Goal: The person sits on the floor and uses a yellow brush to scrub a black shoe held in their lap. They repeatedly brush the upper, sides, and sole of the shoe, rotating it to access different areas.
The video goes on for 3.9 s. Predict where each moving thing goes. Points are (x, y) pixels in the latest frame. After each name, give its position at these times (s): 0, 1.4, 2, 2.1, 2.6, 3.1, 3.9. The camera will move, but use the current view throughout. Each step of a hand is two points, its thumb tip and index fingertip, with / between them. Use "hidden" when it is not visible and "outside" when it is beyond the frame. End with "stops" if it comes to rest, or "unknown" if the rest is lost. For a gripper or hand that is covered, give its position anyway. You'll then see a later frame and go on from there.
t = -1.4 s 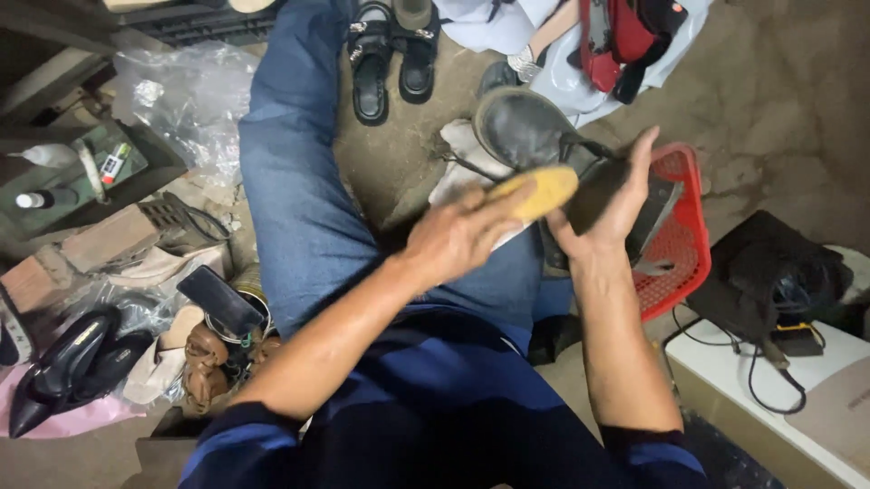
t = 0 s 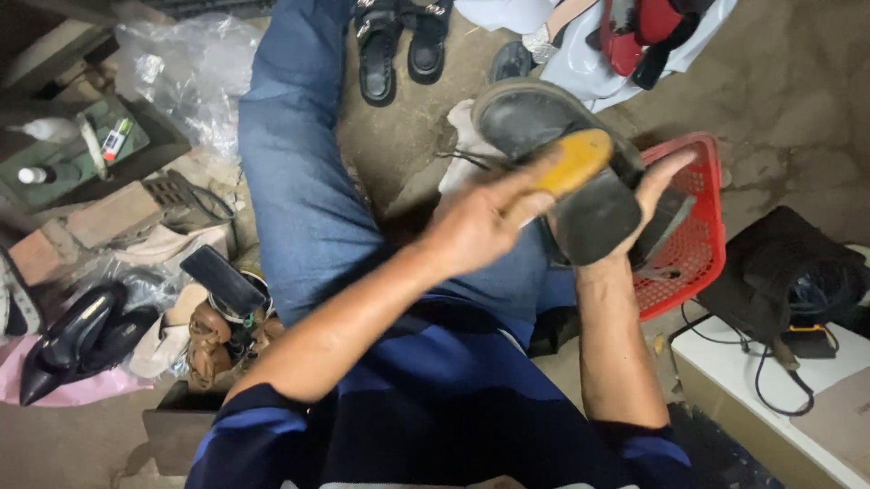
yellow shoe brush: (560, 170) (484, 166) (518, 114) (522, 102) (502, 110) (541, 197) (527, 143)
black leather boot: (578, 174) (591, 154) (588, 161) (591, 161) (571, 165) (575, 179) (570, 194)
left hand: (548, 216)/(560, 172) (479, 202)/(486, 182) (511, 161)/(518, 126) (520, 147)/(524, 101) (503, 155)/(504, 130) (501, 213)/(508, 202) (514, 180)/(530, 139)
right hand: (684, 167)/(600, 117) (698, 142)/(621, 139) (695, 141)/(614, 144) (686, 156)/(605, 134) (630, 139)/(561, 160) (502, 228)/(515, 237) (562, 200)/(557, 221)

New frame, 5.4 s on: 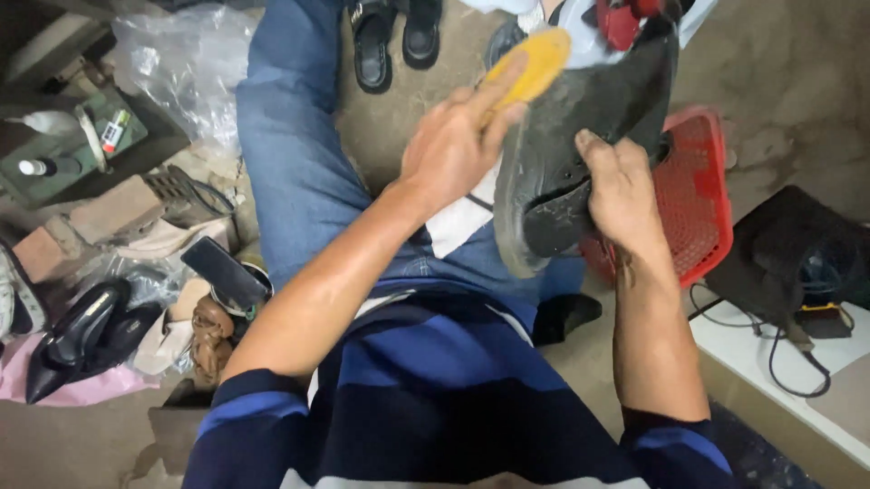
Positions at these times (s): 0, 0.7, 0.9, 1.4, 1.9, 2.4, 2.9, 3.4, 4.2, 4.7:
yellow shoe brush: (519, 76) (528, 155) (483, 95) (477, 86) (483, 90) (492, 102) (513, 110) (396, 127) (441, 107) (413, 10)
black leather boot: (578, 147) (580, 145) (568, 124) (577, 102) (583, 101) (572, 136) (570, 141) (564, 146) (566, 145) (548, 129)
left hand: (519, 115)/(524, 60) (511, 196)/(529, 169) (487, 153)/(496, 120) (482, 132)/(483, 100) (474, 113)/(478, 74) (485, 133)/(500, 93) (504, 143)/(515, 113) (401, 153)/(402, 109) (440, 145)/(446, 117) (452, 57)/outside
right hand: (588, 134)/(583, 157) (622, 168)/(601, 168) (620, 115)/(568, 90) (657, 74)/(581, 56) (668, 70)/(586, 56) (642, 118)/(571, 88) (619, 122)/(553, 104) (640, 141)/(588, 97) (653, 139)/(589, 102) (681, 123)/(587, 105)

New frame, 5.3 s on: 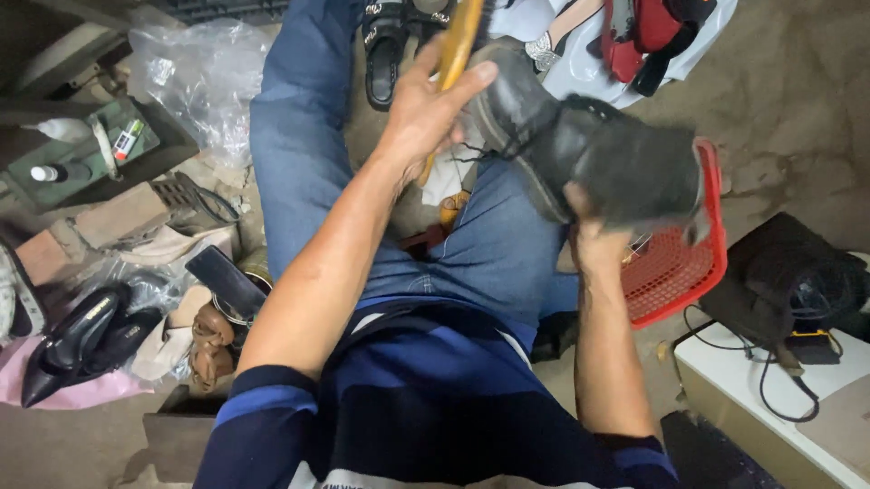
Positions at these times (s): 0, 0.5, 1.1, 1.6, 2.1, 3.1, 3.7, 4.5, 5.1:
yellow shoe brush: (458, 54) (387, 62) (436, 111) (484, 56) (635, 351) (505, 192) (406, 143) (421, 126) (451, 134)
black leather boot: (585, 147) (664, 81) (626, 50) (731, 139) (814, 329) (567, 181) (528, 133) (541, 147) (558, 172)
white cloth: (449, 174) (449, 174) (461, 100) (497, 85) (617, 245) (473, 190) stops
left hand: (493, 69)/(444, 33) (407, 89)/(391, 96) (437, 120)/(421, 102) (464, 92)/(486, 52) (594, 337)/(658, 314) (508, 231)/(504, 181) (422, 186)/(421, 154) (431, 149)/(419, 105) (452, 153)/(443, 106)
right hand: (570, 185)/(597, 169) (683, 116)/(665, 107) (650, 93)/(635, 91) (750, 176)/(726, 164) (815, 395)/(835, 376) (639, 170)/(609, 161) (610, 123)/(569, 150) (546, 201)/(566, 178) (523, 215)/(543, 194)

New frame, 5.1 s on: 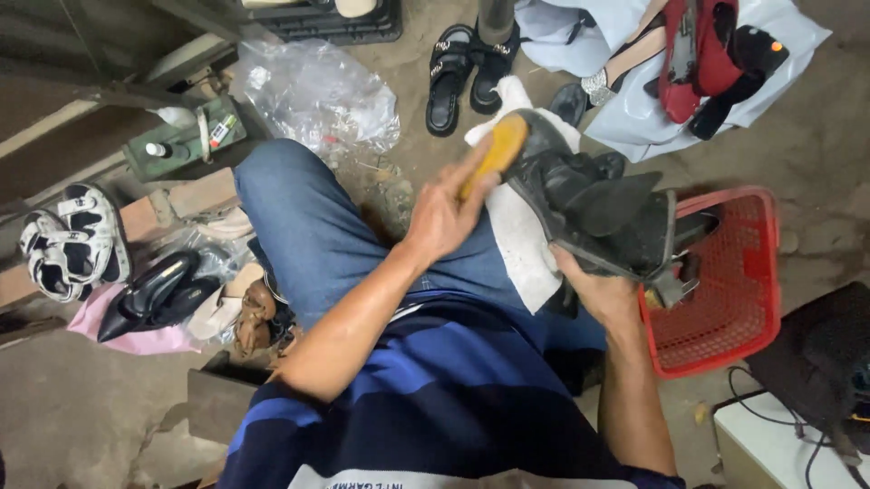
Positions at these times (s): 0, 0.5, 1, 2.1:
yellow shoe brush: (493, 155) (497, 159) (486, 129) (530, 178)
black leather boot: (591, 201) (566, 196) (548, 206) (599, 135)
left hand: (492, 172)/(489, 130) (484, 167)/(487, 123) (484, 146)/(489, 112) (520, 197)/(522, 164)
right hand: (553, 237)/(575, 221) (539, 236)/(570, 214) (551, 217)/(576, 174) (636, 130)/(591, 147)

